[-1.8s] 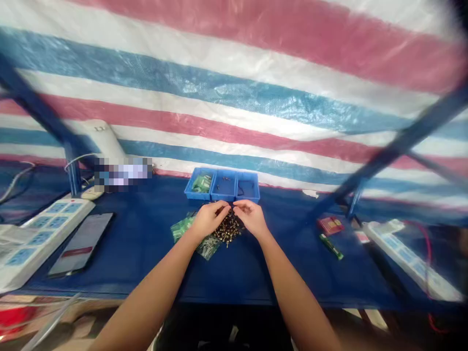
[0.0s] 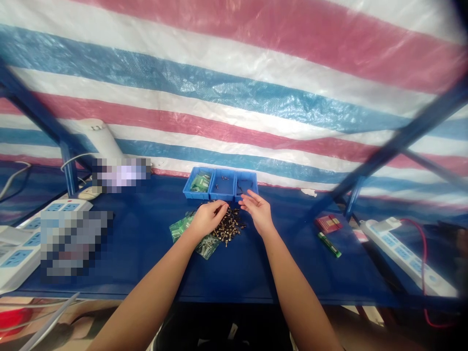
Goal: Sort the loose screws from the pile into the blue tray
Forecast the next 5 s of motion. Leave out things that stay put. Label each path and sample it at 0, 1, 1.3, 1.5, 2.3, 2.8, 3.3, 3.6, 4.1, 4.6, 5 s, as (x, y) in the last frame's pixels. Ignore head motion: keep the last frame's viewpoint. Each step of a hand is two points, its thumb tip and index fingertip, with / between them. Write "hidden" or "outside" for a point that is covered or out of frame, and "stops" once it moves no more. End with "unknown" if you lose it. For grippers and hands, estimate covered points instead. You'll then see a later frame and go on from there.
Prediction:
small black screw: hidden hidden hidden (235, 212) (233, 206) stops
right hand: (244, 200)/(245, 192) (240, 214)/(238, 213) (239, 214)/(234, 211) (239, 215)/(233, 213) (236, 206)/(234, 205) (232, 208)/(230, 206) stops

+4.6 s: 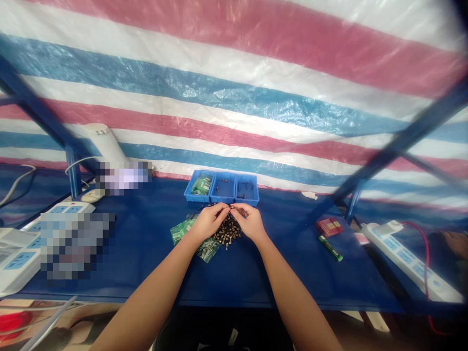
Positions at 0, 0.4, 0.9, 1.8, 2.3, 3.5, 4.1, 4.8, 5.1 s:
small black screw: hidden hidden hidden hidden (237, 214) (230, 207) stops

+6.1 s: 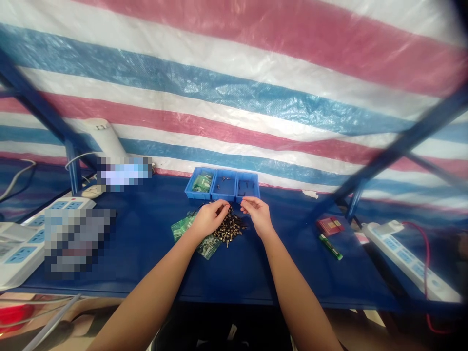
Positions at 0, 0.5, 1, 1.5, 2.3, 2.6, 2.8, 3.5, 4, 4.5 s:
small black screw: hidden hidden hidden (244, 208) (234, 205) stops
right hand: (242, 202)/(243, 199) (242, 205)/(239, 204) (246, 210)/(242, 204) (245, 210)/(243, 207) (235, 208)/(233, 207) (234, 208)/(232, 208) (233, 208)/(231, 205) (233, 210)/(232, 205) stops

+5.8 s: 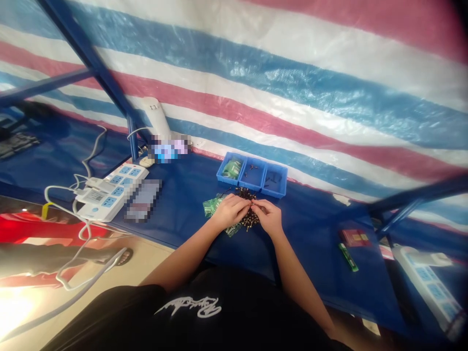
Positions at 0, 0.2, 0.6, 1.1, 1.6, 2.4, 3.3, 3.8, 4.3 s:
small black screw: (252, 202) (251, 203) (249, 204) (256, 193) hidden hidden hidden hidden hidden
small black screw: hidden hidden hidden hidden hidden hidden (261, 222) (252, 196) (248, 202)
left hand: (247, 209)/(251, 206) (248, 209)/(251, 206) (247, 209)/(249, 208) (239, 204)/(240, 204) (223, 217)/(225, 210) (236, 231)/(233, 213) (243, 232)/(246, 220) (251, 201)/(255, 197) (247, 203)/(249, 203)
right hand: (253, 208)/(252, 203) (253, 208)/(252, 203) (252, 209)/(250, 203) (257, 197)/(256, 189) (264, 208)/(262, 206) (266, 228)/(266, 224) (262, 224)/(263, 223) (253, 200)/(253, 197) (250, 205)/(249, 200)

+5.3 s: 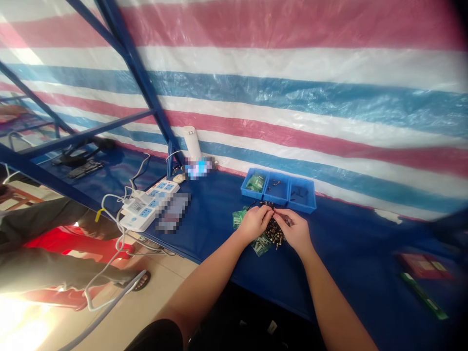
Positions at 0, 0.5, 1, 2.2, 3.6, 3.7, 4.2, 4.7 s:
left hand: (272, 214)/(274, 215) (272, 215)/(274, 211) (271, 215)/(272, 214) (272, 214)/(274, 213) (262, 208)/(263, 209) (263, 208)/(264, 208) (270, 210)/(271, 207) (267, 208)/(268, 208)
right hand: (278, 216)/(275, 212) (277, 215)/(275, 210) (276, 215)/(274, 209) (276, 214)/(274, 209) (272, 210)/(270, 208) (273, 208)/(272, 206) stops

